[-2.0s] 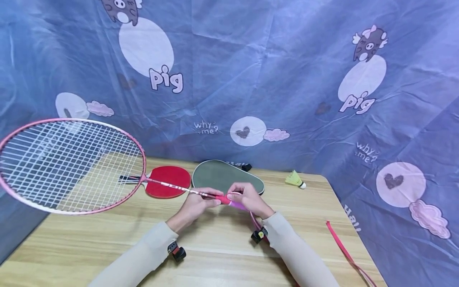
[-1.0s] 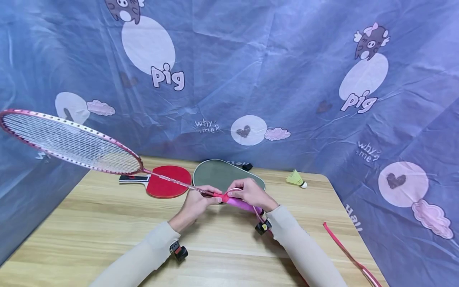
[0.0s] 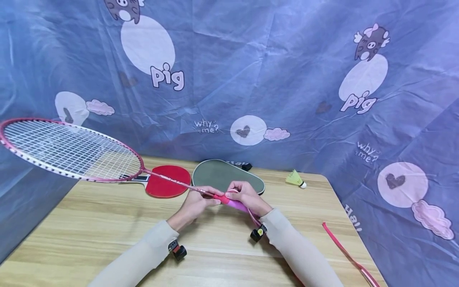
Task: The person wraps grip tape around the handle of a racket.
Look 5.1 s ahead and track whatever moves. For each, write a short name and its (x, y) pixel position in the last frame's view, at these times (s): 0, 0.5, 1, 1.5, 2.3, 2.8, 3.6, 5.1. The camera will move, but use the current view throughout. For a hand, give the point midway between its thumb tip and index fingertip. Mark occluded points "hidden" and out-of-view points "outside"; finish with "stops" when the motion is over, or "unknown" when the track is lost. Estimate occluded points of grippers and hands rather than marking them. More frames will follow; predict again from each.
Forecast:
pink and white badminton racket: (143, 169) (146, 161) (146, 158) (147, 158) (145, 164) (145, 159) (146, 158) (144, 167)

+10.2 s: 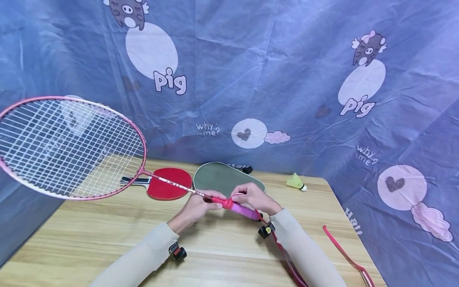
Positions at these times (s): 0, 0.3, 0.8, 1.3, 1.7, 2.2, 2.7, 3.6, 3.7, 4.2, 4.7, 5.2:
pink and white badminton racket: (143, 171) (143, 171) (143, 173) (150, 158) (142, 164) (142, 162) (142, 164) (141, 169) (141, 169) stops

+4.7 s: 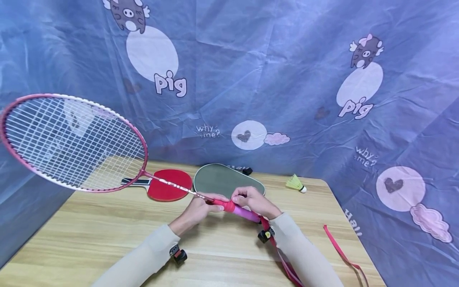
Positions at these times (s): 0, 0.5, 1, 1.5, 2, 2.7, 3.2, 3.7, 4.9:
left hand: (230, 205) (231, 206) (230, 204) (227, 201) (226, 198) (224, 198) (227, 200) (228, 200) (230, 203)

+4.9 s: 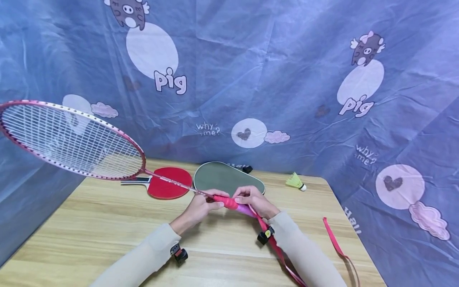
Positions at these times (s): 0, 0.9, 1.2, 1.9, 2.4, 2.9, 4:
pink and white badminton racket: (143, 170) (139, 161) (137, 158) (143, 157) (144, 160) (143, 161) (140, 159)

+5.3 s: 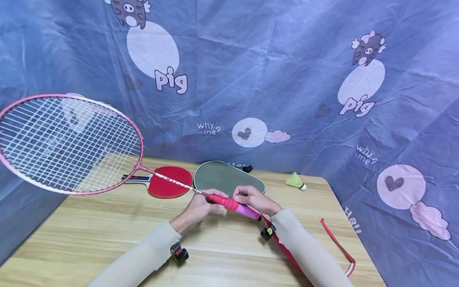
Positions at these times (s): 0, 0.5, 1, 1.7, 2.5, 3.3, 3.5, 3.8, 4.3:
pink and white badminton racket: (138, 166) (138, 160) (146, 155) (149, 153) (148, 159) (160, 135) (158, 141) (154, 145) (151, 149)
right hand: (238, 202) (238, 198) (241, 206) (247, 205) (245, 208) (242, 204) (242, 205) (245, 207) (251, 206)

